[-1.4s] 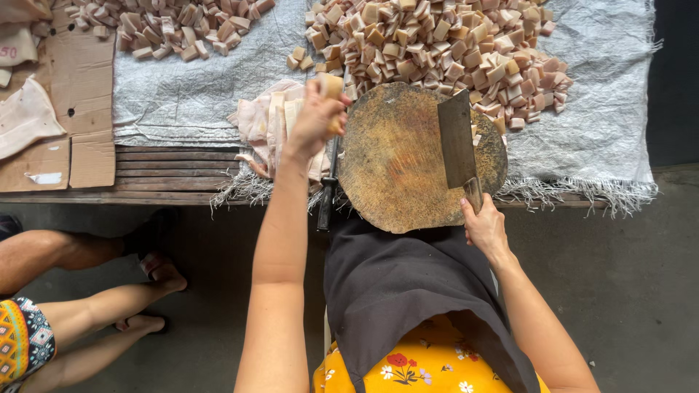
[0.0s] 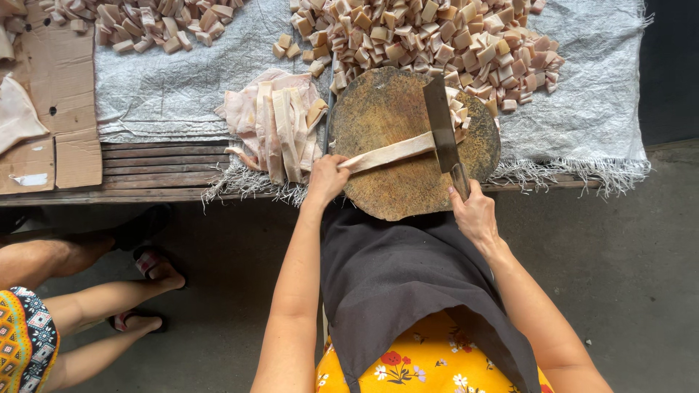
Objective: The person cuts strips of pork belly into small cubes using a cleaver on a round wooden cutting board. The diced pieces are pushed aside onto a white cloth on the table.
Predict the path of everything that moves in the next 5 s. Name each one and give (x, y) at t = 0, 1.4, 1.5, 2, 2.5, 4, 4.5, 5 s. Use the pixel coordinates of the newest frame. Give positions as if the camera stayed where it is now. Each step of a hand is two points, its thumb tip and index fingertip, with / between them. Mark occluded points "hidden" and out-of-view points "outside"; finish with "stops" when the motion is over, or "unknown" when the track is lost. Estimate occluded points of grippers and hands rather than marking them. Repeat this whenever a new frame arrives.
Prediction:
steel cleaver with wooden handle: (443, 133) (463, 75) (426, 116) (432, 126) (436, 101) (437, 116) (416, 131) (412, 129)
left hand: (347, 168)/(346, 158) (359, 169)/(355, 164) (359, 170)/(355, 164) (364, 169)/(360, 164) (367, 169)/(363, 163) (369, 165)/(366, 155) (371, 165)/(369, 158) (364, 172)/(359, 169)
right hand: (450, 188)/(460, 187) (455, 170)/(467, 169) (439, 180)/(448, 177) (446, 179)/(454, 184) (445, 181)/(454, 177) (449, 173)/(457, 173) (431, 183)/(446, 177) (431, 183)/(443, 180)

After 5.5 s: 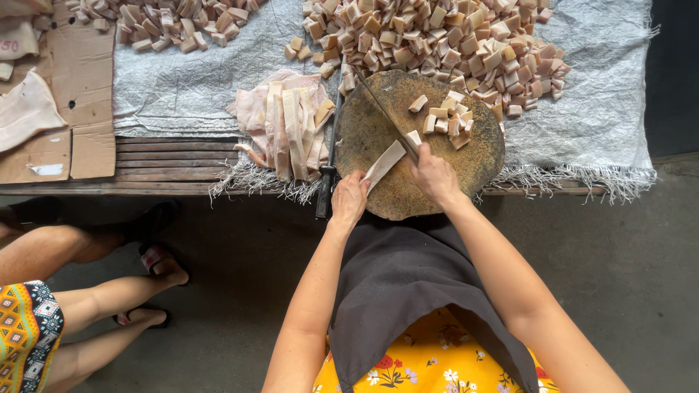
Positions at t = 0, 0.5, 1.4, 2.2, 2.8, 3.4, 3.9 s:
steel cleaver with wooden handle: (387, 115) (438, 142) (424, 132) (430, 124) (421, 135) (418, 133) (398, 145)
pale pork belly strip: (383, 164) (397, 152) (390, 157) (396, 153) stops
left hand: (367, 180)/(364, 175) (373, 155)/(370, 149) (372, 164)/(368, 163) (381, 161)/(378, 156) (387, 157)/(383, 155) (395, 154)/(391, 151) (378, 149)/(374, 144)
right hand: (410, 158)/(422, 157) (456, 193)/(467, 187) (444, 187)/(453, 186) (447, 182)/(456, 180) (440, 193)/(449, 195) (437, 187)/(448, 192) (416, 194)/(432, 190)

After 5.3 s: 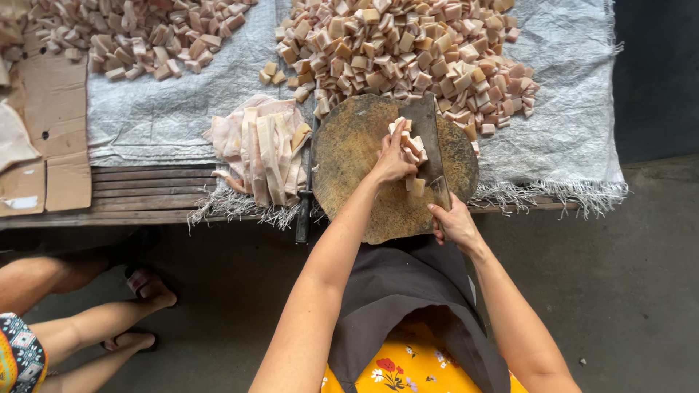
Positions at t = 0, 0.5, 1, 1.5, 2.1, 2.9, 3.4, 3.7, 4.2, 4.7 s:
steel cleaver with wooden handle: (426, 142) (391, 101) (430, 163) (433, 165) (430, 165) (457, 158) (454, 156) (451, 153) (452, 101) (429, 133)
pale pork belly strip: hidden hidden hidden hidden hidden (256, 148) (317, 135) (401, 172) (390, 173) (386, 176)
handful of diced pork cubes: (410, 144) (319, 44) hidden hidden hidden hidden hidden hidden hidden hidden
left hand: (413, 174)/(402, 121) (339, 73)/(298, 20) (415, 205)/(405, 174) (333, 183)/(332, 175) (251, 139)/(235, 125) (252, 165)/(245, 165) (322, 146)/(314, 136) (379, 177)/(369, 171) (349, 189)/(347, 182) (353, 184)/(352, 177)
right hand: (429, 206)/(433, 201) (412, 190)/(422, 178) (439, 218)/(452, 215) (443, 219)/(457, 214) (441, 221)/(456, 214) (454, 214)/(464, 217) (450, 214)/(461, 215) (449, 213)/(464, 206) (457, 197)/(469, 187) (443, 194)/(453, 186)

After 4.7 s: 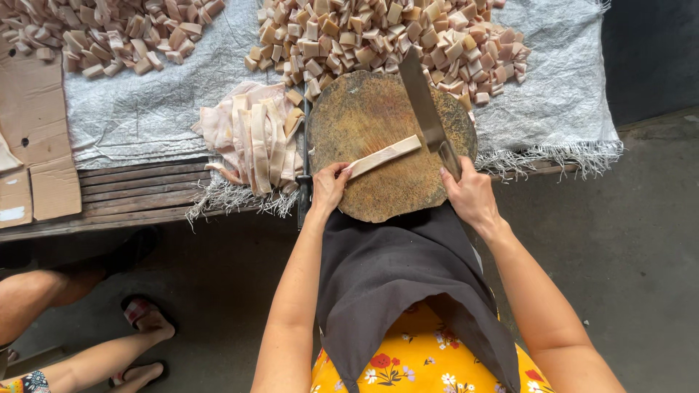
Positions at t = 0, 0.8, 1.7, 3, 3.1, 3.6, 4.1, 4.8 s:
steel cleaver with wooden handle: (425, 107) (412, 74) (392, 129) (381, 125) (382, 106) (377, 131) (378, 161) (423, 130)
pale pork belly strip: (382, 156) (382, 157) (379, 158) (378, 159) (376, 157) (367, 163) hidden hidden
small cluster of pork cubes: hidden hidden (405, 132) (405, 132) (405, 132) (405, 132) (405, 132) (430, 124)
left hand: (349, 166)/(347, 160) (354, 169)/(353, 163) (359, 165)/(357, 162) (366, 160)/(365, 158) (364, 160)/(366, 157) (362, 163)/(361, 154) (268, 167)/(243, 159) (262, 135)/(269, 138)
right hand: (443, 169)/(452, 161) (428, 169)/(438, 167) (416, 184)/(427, 183) (409, 186)/(420, 183) (411, 182)/(420, 175) (404, 185)/(413, 190) (409, 210)/(420, 209) (433, 184)/(444, 188)

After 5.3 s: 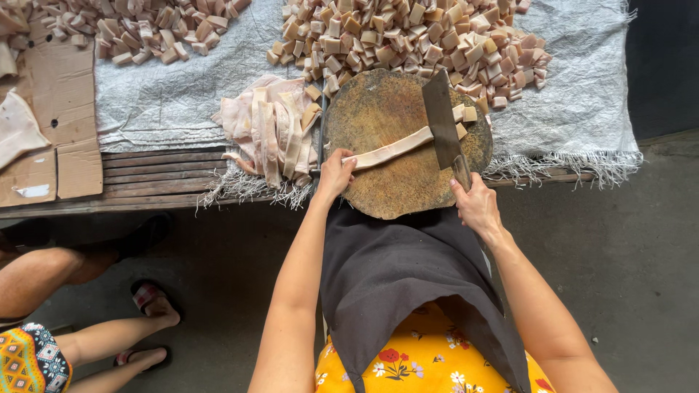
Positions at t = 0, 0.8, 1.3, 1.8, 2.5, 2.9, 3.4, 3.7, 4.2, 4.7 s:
steel cleaver with wooden handle: (442, 126) (440, 92) (414, 119) (400, 130) (408, 123) (390, 133) (404, 94) (402, 129) (389, 141) (376, 167)
pale pork belly strip: (391, 151) (386, 156) (381, 161) (384, 158) (381, 161) (384, 157) (390, 153) (388, 156) (390, 159) hidden
left hand: (355, 160)/(352, 156) (351, 166)/(348, 161) (354, 170)/(351, 164) (358, 167)/(357, 162) (363, 167)/(359, 163) (368, 161)/(365, 159) (375, 157)/(374, 152) (376, 156)/(376, 153) (380, 160)/(378, 155) (269, 164)/(259, 158)
right hand: (452, 181)/(459, 186) (455, 165)/(465, 166) (432, 175)/(444, 174) (426, 182)/(438, 181) (430, 176)/(440, 174) (412, 183)/(427, 180) (424, 175)/(433, 172) (425, 183)/(433, 186) (415, 189)/(428, 186) (415, 215)/(422, 203)

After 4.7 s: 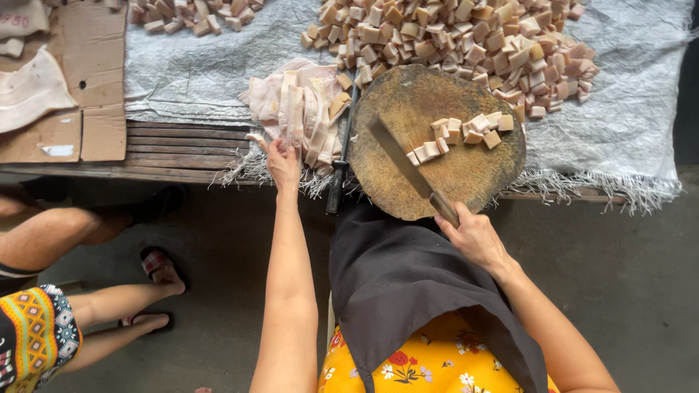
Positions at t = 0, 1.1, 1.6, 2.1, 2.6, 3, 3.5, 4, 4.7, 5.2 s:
steel cleaver with wooden handle: (404, 164) (466, 128) (455, 96) (473, 77) (451, 101) (423, 133) (422, 120) (464, 88) (460, 92) (441, 135)
pale pork belly strip: (293, 118) (419, 152) (416, 156) (414, 158) (411, 157) (409, 161) (415, 155) (419, 151) (417, 158) (413, 160)
small cluster of pork cubes: (467, 133) (501, 125) (500, 119) stops
left hand: (293, 147)/(283, 140) (394, 151)/(391, 147) (387, 163)/(379, 162) (390, 162)/(383, 160) (392, 161)/(385, 159) (391, 162)/(386, 159) (399, 160)/(393, 159) (413, 153)/(404, 152) (401, 160)/(397, 158) (405, 159)/(403, 151)
right hand: (440, 217)/(447, 206) (468, 184)/(480, 185) (464, 178)/(475, 174) (474, 174)/(482, 175) (465, 176)/(476, 173) (443, 189)/(457, 188) (441, 186)/(454, 181) (472, 171)/(482, 170) (471, 179)/(482, 175) (455, 188)/(459, 194)

